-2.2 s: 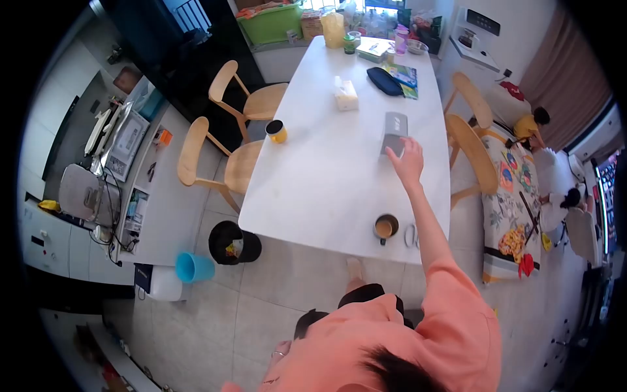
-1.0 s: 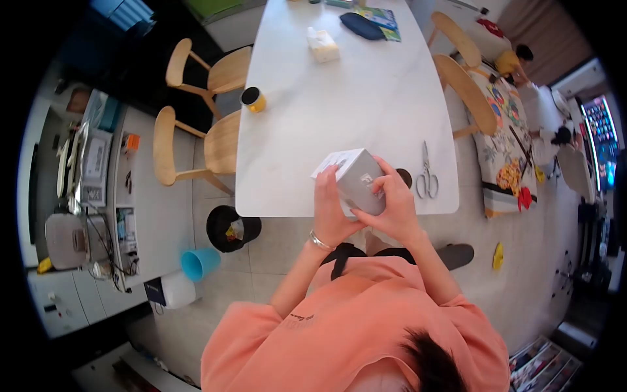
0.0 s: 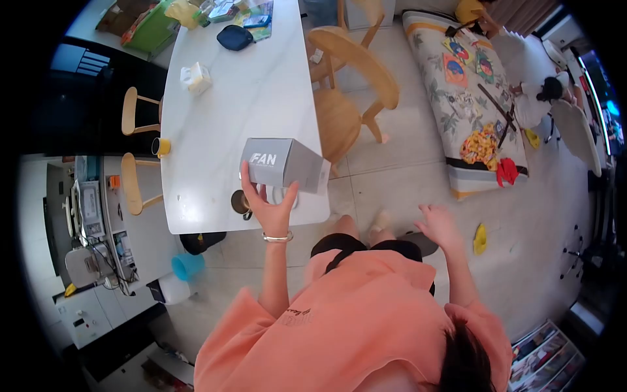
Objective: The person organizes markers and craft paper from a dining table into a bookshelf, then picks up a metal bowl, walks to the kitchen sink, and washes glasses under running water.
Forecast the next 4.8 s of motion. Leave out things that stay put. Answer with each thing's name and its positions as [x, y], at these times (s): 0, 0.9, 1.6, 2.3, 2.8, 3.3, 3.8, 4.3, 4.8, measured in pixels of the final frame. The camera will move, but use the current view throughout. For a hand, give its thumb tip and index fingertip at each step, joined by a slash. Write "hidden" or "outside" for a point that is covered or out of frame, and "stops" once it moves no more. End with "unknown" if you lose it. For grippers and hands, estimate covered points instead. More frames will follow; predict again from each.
gray FAN box: [282, 165] [257, 71] [256, 79] stops
left hand: [296, 185]/[245, 163] [268, 61]/[236, 76] [364, 41]/[342, 44] [388, 81]/[369, 76] [391, 75]/[371, 71] [327, 33]/[329, 41] [271, 9]/[273, 14] [227, 19]/[224, 25] [224, 20]/[220, 25]
right hand: [419, 223]/[424, 209] [454, 97]/[451, 87] [393, 4]/outside outside outside outside outside [228, 6]/[231, 1] [227, 2]/[232, 0]

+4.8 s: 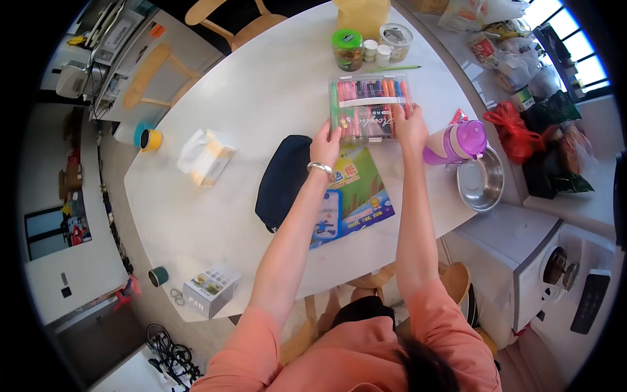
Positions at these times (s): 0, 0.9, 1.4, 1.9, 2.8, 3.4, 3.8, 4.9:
clear case of colored markers: [370, 107] [274, 282] [269, 279] stops
clear marker case lid with white handle: [370, 104] [274, 281] [269, 278] [266, 306] [280, 320] [272, 276] stops
red and black watch: hidden hidden [252, 281] [263, 292] [348, 206] [341, 210] stops
left hand: [338, 127]/[333, 116] [266, 313]/[259, 304] [262, 302]/[251, 293] [252, 331]/[252, 329] [262, 335]/[263, 335] [261, 298]/[250, 295] [264, 296]/[250, 291] [263, 294]/[246, 290]
right hand: [397, 105]/[413, 107] [286, 287]/[295, 268] [285, 289]/[287, 276] [280, 304]/[278, 291] [344, 202]/[351, 187] [288, 272]/[288, 261] [287, 268]/[287, 259] [285, 265]/[284, 252]

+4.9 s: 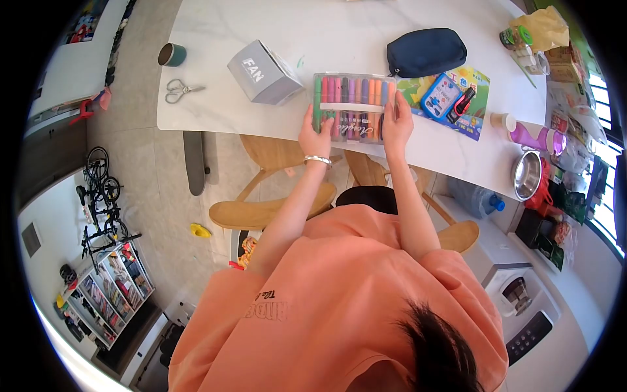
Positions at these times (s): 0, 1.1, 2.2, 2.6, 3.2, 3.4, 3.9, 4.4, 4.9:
clear marker case lid with white handle: [354, 108] [370, 108] [355, 110] stops
left hand: [330, 120]/[309, 104] [297, 117]/[315, 123] [318, 119]/[306, 106] [321, 119]/[309, 107] [318, 112]/[305, 98] [329, 114]/[311, 96] [338, 118]/[312, 95] [337, 117]/[311, 85] [337, 117]/[312, 86]
right hand: [389, 105]/[397, 94] [415, 75]/[419, 59] [391, 116]/[401, 104] [391, 112]/[399, 101] [385, 102]/[398, 89] [340, 77]/[351, 55] [326, 84]/[333, 73] [377, 85]/[385, 80] [375, 90]/[381, 79]

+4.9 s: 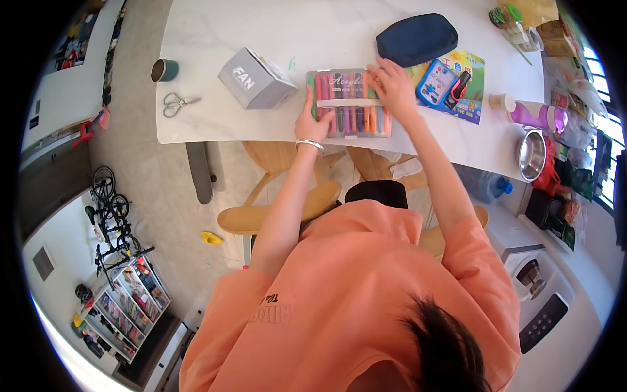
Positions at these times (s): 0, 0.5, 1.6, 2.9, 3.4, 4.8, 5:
clear case of colored markers: [349, 103] [351, 104] [352, 102] [359, 131] [345, 158] [324, 176] [329, 173]
clear marker case lid with white handle: [349, 103] [350, 103] [351, 101] [356, 130] [339, 158] [317, 176] [323, 173]
stainless steel bowl: [531, 155] [531, 155] [531, 155] [531, 155] [533, 158] [336, 18] [334, 17]
left hand: [334, 114]/[306, 85] [335, 113]/[308, 82] [333, 113]/[308, 84] [315, 135]/[321, 126] [306, 171]/[317, 157] [288, 194]/[302, 182] [293, 189]/[305, 175]
right hand: [369, 83]/[374, 71] [361, 139]/[353, 128] [358, 147]/[358, 127] [405, 140]/[401, 125] [524, 170]/[515, 172] [343, 47]/[352, 41] [384, 92]/[380, 85]

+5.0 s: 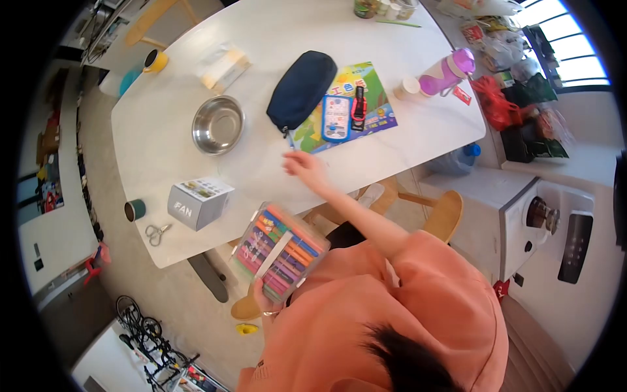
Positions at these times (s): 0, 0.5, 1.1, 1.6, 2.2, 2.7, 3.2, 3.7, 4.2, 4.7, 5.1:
clear case of colored markers: [279, 252] [286, 247] [286, 252] [288, 250] [287, 250] [284, 248] [281, 257] [257, 288] [253, 303] [248, 301] [244, 300]
clear marker case lid with white handle: [275, 254] [284, 249] [285, 253] [287, 252] [285, 252] [283, 249] [282, 260] [259, 292] [252, 312] [247, 308] [243, 306]
red and black watch: [359, 108] [359, 108] [347, 102] [328, 112] stops
colorful craft paper pad: [343, 110] [343, 110] [343, 110] [322, 108] [340, 97] [397, 122] [320, 207] [257, 256] [228, 313] [222, 330] [246, 299]
small blue-rimmed case: [336, 119] [336, 119] [326, 116] [297, 112] stops
left hand: [256, 278]/[265, 261] [263, 274]/[270, 259] [266, 279]/[271, 265] [270, 277]/[276, 264] [268, 277]/[274, 263] [268, 277]/[273, 262] [262, 285]/[266, 267] [247, 317]/[246, 295] [241, 320]/[237, 298] [235, 319]/[234, 296] [231, 321]/[232, 298]
right hand: [289, 162]/[284, 156] [358, 131]/[369, 119] [329, 118]/[358, 86] [354, 115]/[383, 97] [373, 97]/[374, 95] [459, 144]/[457, 138] [369, 197]/[367, 196] [302, 249]/[307, 253] [258, 330]/[263, 326] [245, 345]/[243, 339] [274, 313]/[267, 291]

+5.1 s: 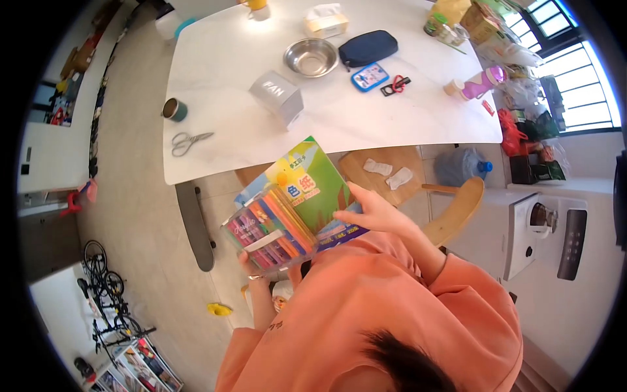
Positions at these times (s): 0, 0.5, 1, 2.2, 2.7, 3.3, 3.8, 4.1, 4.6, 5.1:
clear case of colored markers: [268, 232] [309, 199] [322, 187] [295, 237] [244, 313] [195, 339] [161, 344] [159, 361] [154, 374] [154, 385]
clear marker case lid with white handle: [265, 239] [303, 202] [318, 191] [295, 237] [244, 313] [195, 339] [161, 344] [159, 361] [154, 374] [154, 385]
colorful craft paper pad: [306, 196] [420, 145] [434, 128] [426, 127] [426, 127] hidden hidden hidden hidden hidden
small blue-rimmed case: [369, 77] [369, 77] [369, 77] [289, 253] [235, 338] [190, 347] [159, 349] [154, 364] [150, 374] [145, 385]
left hand: [245, 253]/[252, 229] [280, 220]/[290, 203] [292, 208]/[300, 194] [280, 267]/[286, 251] [235, 340]/[239, 319] [208, 351]/[211, 335] [174, 357]/[175, 344] [173, 368]/[172, 360] [165, 381]/[163, 376] outside/[160, 389]
right hand: [340, 213]/[336, 189] [455, 159]/[456, 150] [441, 135]/[448, 118] [308, 259]/[269, 253] [250, 348]/[223, 346] [195, 345]/[174, 339] [160, 345]/[150, 347] [155, 361]/[147, 364] [146, 371]/[140, 367] [142, 384]/[142, 381]

